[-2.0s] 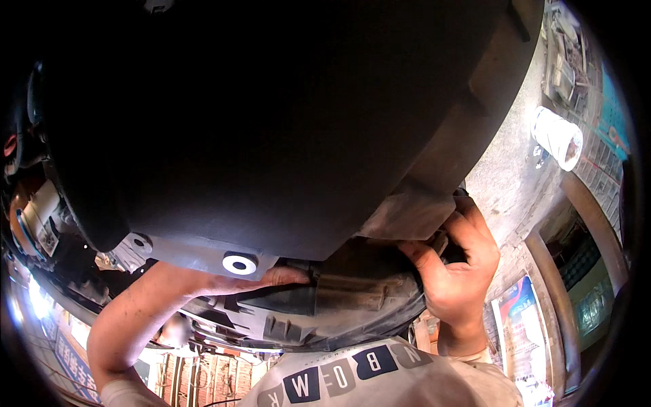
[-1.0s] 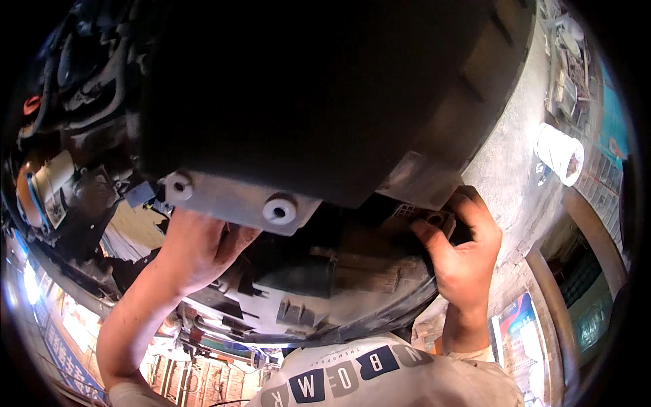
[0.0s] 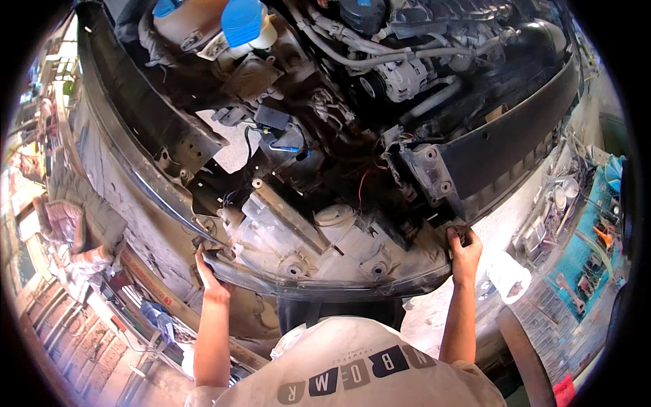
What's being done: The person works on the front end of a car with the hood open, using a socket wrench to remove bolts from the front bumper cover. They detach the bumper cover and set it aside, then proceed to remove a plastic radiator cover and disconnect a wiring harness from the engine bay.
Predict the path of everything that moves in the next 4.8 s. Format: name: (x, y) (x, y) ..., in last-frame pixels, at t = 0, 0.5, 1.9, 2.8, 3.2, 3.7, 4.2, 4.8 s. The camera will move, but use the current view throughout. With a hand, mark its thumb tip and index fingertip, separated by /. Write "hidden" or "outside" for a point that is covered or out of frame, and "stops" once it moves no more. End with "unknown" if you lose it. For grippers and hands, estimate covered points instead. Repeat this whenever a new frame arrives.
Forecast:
car headlight assembly: (325, 251) (338, 292) (232, 372) (219, 359) (166, 362) (151, 344) (157, 338) (157, 333)
left hand: (197, 245)/(218, 243) (212, 281)/(235, 282) (219, 376)/(224, 373) (259, 385)/(260, 378) (189, 388)/(190, 383) (160, 366)/(164, 363) (172, 361)/(175, 358) (165, 357)/(175, 357)
right hand: (452, 230)/(452, 230) (480, 251)/(479, 252) (324, 272)/(330, 266) (194, 260)/(197, 254) (147, 287)/(149, 285) (142, 306)/(144, 303) (148, 303)/(150, 300) (141, 298)/(147, 289)

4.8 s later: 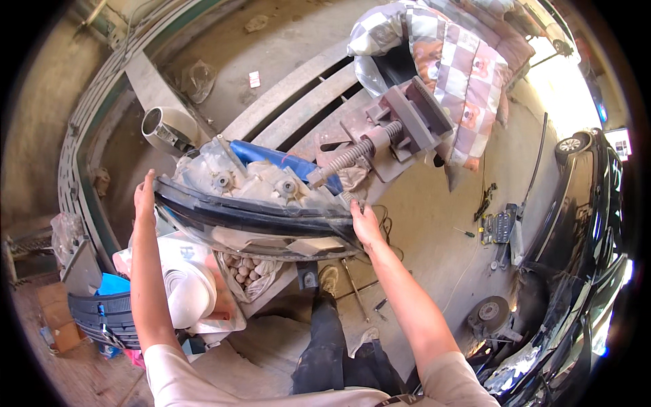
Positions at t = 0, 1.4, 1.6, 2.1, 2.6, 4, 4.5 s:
car headlight assembly: (254, 209) (339, 244) (339, 244) (339, 244) hidden hidden hidden
left hand: (152, 170)/(149, 181) (419, 363)/(428, 353) (412, 367)/(417, 356) (367, 322)/(359, 313) (425, 295)/(425, 288) (425, 395)/(426, 392) (458, 391)/(463, 385)
right hand: (353, 199)/(357, 203) (395, 365)/(390, 364) (386, 393)/(378, 392) (381, 376)/(373, 375) (411, 389)/(405, 388) (478, 402)/(477, 401) (472, 400)/(475, 399)

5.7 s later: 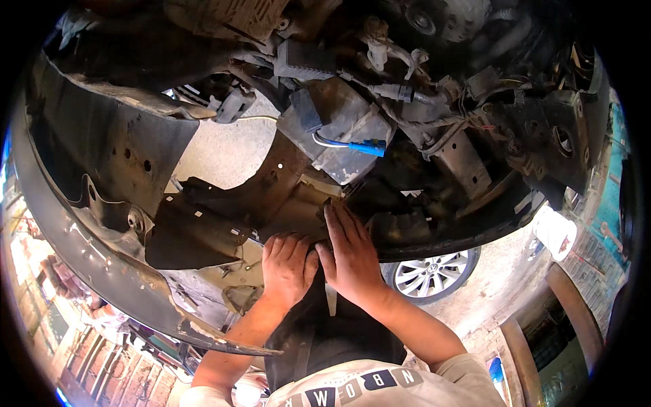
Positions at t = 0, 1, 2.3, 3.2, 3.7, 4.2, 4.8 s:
wiring harness with blue connector and small black module: (334, 139) (334, 139) (334, 139) (334, 139) (334, 139) (334, 139) (398, 115)
left hand: (314, 253)/(308, 239) (316, 257)/(310, 239) (281, 137)/(298, 133) (270, 80)/(282, 92) (267, 85)/(283, 100) (312, 125)/(270, 116) (379, 140)/(312, 102)
right hand: (320, 246)/(332, 205) (285, 171)/(283, 175) (394, 108)/(420, 58) (397, 104)/(419, 60) (396, 104)/(417, 60) (397, 105)/(418, 62) (420, 96)/(424, 62)

